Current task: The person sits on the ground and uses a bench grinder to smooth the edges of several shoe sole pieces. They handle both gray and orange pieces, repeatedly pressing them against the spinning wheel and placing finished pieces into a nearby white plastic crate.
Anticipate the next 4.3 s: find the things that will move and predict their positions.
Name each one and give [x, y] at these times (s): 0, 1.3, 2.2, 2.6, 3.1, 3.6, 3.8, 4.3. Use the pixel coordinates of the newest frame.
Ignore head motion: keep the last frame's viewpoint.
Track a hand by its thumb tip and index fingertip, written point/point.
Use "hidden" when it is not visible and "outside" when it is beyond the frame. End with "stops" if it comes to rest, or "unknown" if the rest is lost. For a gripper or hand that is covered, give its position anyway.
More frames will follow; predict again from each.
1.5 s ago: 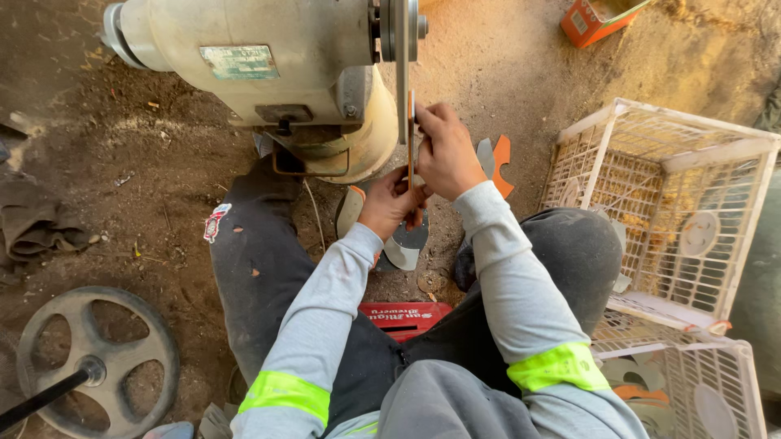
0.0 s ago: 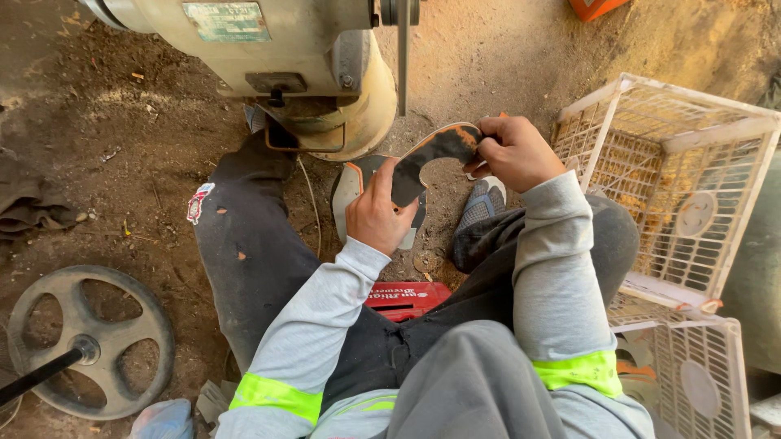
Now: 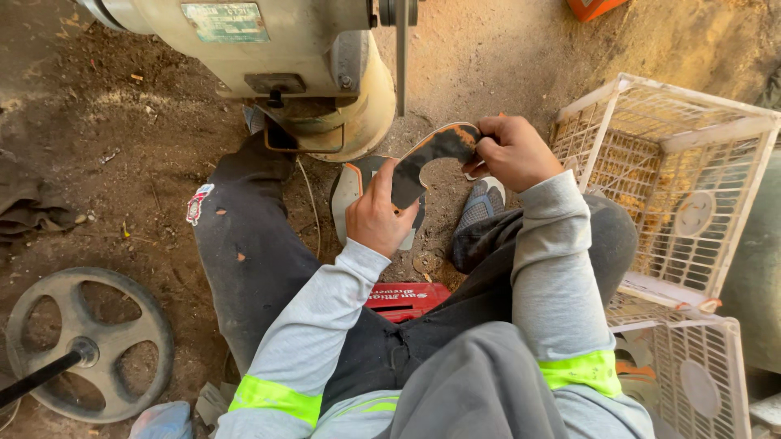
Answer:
black and orange curved sole piece: [433, 148] [415, 172] [440, 182] [438, 162] [440, 154] [424, 136] [411, 107] [411, 139]
left hand: [416, 199]/[392, 158] [391, 209]/[381, 162] [396, 198]/[374, 158] [444, 229]/[417, 184] [425, 210]/[415, 173] [433, 196]/[424, 169] [423, 164]/[421, 141] [418, 205]/[410, 170]
right hand: [480, 144]/[462, 148] [477, 149]/[451, 148] [451, 187]/[454, 175] [441, 169]/[450, 154] [458, 146]/[452, 147] [447, 135]/[427, 120] [434, 118]/[419, 87] [442, 155]/[418, 128]

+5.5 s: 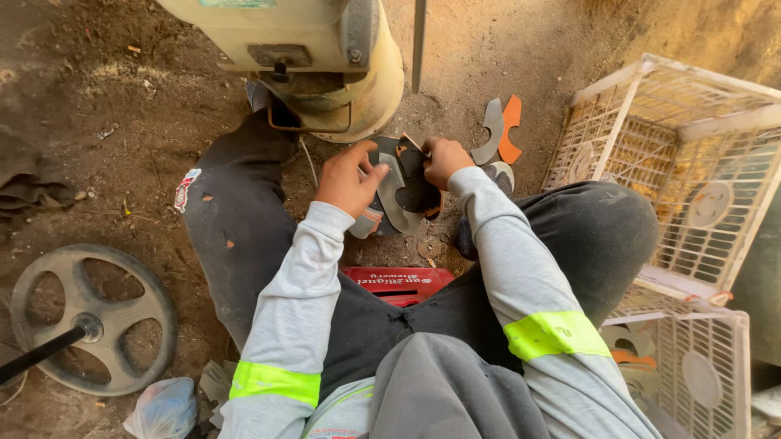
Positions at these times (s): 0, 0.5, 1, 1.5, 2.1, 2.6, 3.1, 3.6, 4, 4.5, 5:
black and orange curved sole piece: [417, 174] [445, 194] stops
gray curved sole piece: [389, 195] [387, 183] [385, 197] [387, 190] [439, 179] [445, 128] [449, 116] [426, 90] [443, 130] [430, 89] [442, 118]
left hand: [386, 168]/[375, 146] [382, 166]/[370, 147] [384, 178]/[374, 157] [377, 177]/[365, 148] [431, 212]/[437, 199] [442, 184]/[433, 159] [449, 176]/[435, 153] [434, 154]/[434, 146] [436, 181]/[414, 141] [437, 138]/[436, 142] [438, 179]/[434, 152]
right hand: [428, 164]/[424, 152] [393, 211]/[399, 204] [389, 225]/[395, 217] [415, 217]/[421, 201] [465, 150]/[457, 135] [459, 111]/[459, 90] [468, 110]/[452, 83] [444, 99]/[428, 59] [465, 124]/[452, 111] [443, 92]/[425, 50] [464, 109]/[446, 92]

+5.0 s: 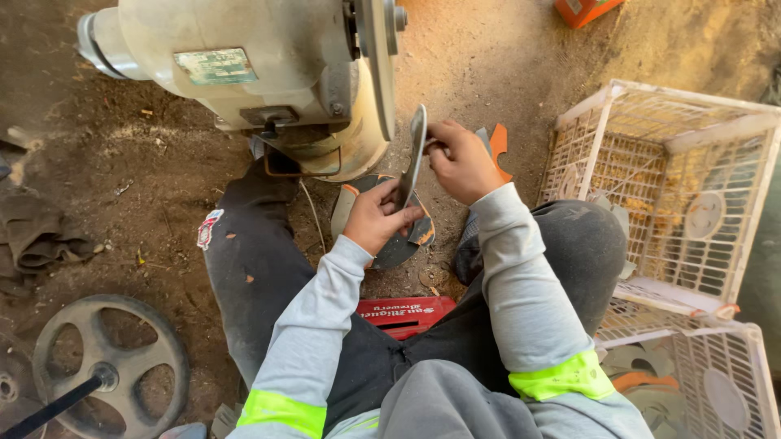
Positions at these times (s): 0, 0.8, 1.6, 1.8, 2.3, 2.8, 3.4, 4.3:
gray curved sole piece: [414, 156] [411, 171] [402, 134] [412, 177] [427, 184] [411, 136] [398, 151] [397, 152]
left hand: [420, 210]/[416, 186] [421, 221]/[401, 185] [415, 186]/[416, 179] [424, 229]/[405, 195] [425, 243]/[399, 177] [436, 196]/[419, 170] [421, 199]/[415, 178] [420, 193]/[415, 177]
right hand: [435, 147]/[419, 132] [432, 172]/[412, 157] [424, 147]/[402, 100] [437, 185]/[412, 157] [448, 194]/[444, 172] [430, 118]/[417, 107] [426, 147]/[400, 121] [421, 143]/[396, 117]

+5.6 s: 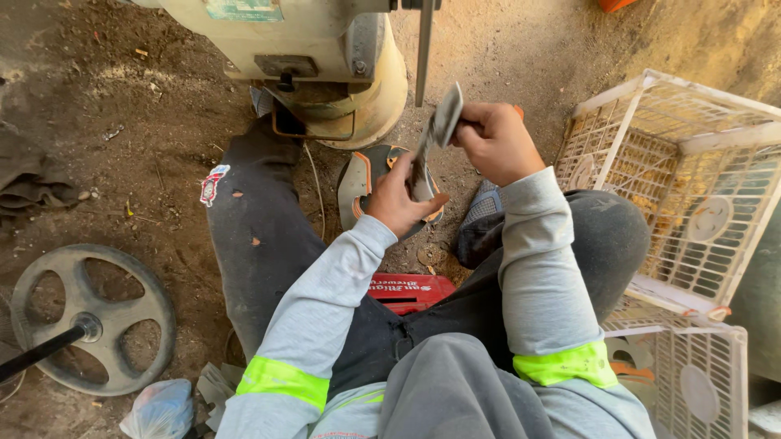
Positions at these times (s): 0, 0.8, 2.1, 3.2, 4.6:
gray curved sole piece: [433, 137] [425, 132] [432, 154] [437, 108] [431, 71]
left hand: [445, 200]/[420, 160] [427, 195]/[401, 150] [388, 194]/[398, 145] [440, 167]/[441, 148] [439, 135]/[441, 118]
right hand: [457, 127]/[439, 121] [459, 144]/[442, 143] [496, 140]/[461, 129] [454, 106]/[444, 84] [453, 78]/[435, 27]

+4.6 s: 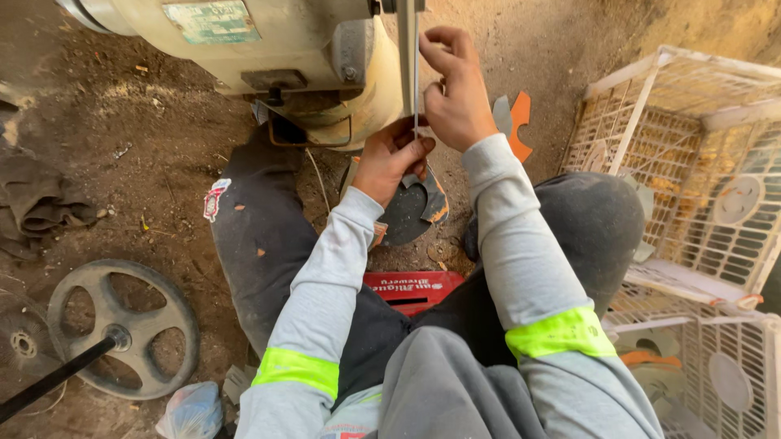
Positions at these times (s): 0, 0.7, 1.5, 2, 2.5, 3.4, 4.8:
black and orange curved sole piece: [433, 196] [433, 196] hidden hidden [369, 265] [419, 266] hidden
gray curved sole piece: [416, 79] [442, 168] [411, 172] [398, 175] [374, 255] [422, 250] [620, 193]
gray curved sole piece: [330, 217] [330, 217] [330, 217] [330, 217] [340, 290] [483, 298] [441, 197]
left hand: [429, 144]/[430, 126] [412, 201]/[406, 168] [386, 171]/[373, 158] [374, 173]/[363, 170] [354, 219]/[361, 206] [403, 229]/[414, 197] [393, 195]/[396, 179]
right hand: [439, 85]/[416, 35] [484, 132]/[489, 76] [415, 191]/[433, 158] [415, 204]/[421, 188] [388, 293]/[380, 253] [429, 305]/[437, 253] [590, 195]/[588, 198]

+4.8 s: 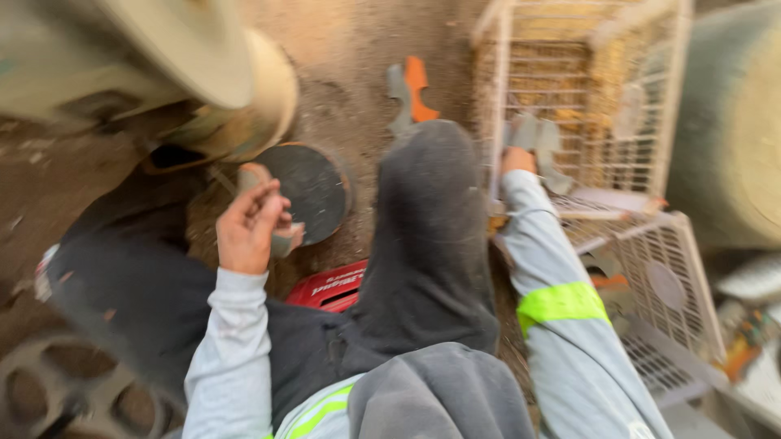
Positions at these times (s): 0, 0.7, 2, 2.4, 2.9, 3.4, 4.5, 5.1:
gray curved sole piece: [262, 205] [208, 230] [220, 225] [205, 184] [130, 97] [161, 137] [109, 91] [136, 111]
orange curved sole piece: hidden [240, 214] [202, 226] stops
left hand: [274, 202]/[276, 184] [223, 201]/[222, 197] [298, 241]/[270, 208] [299, 203]/[274, 170] [269, 152]/[271, 130] [291, 186]/[275, 151] [252, 144]/[264, 132] [276, 171]/[274, 139]
right hand: [498, 143]/[499, 147] [243, 263]/[230, 241] [286, 210]/[295, 188] [272, 130]/[274, 111] [250, 82]/[210, 47] [265, 108]/[240, 87] [249, 90]/[205, 45] [269, 100]/[237, 80]

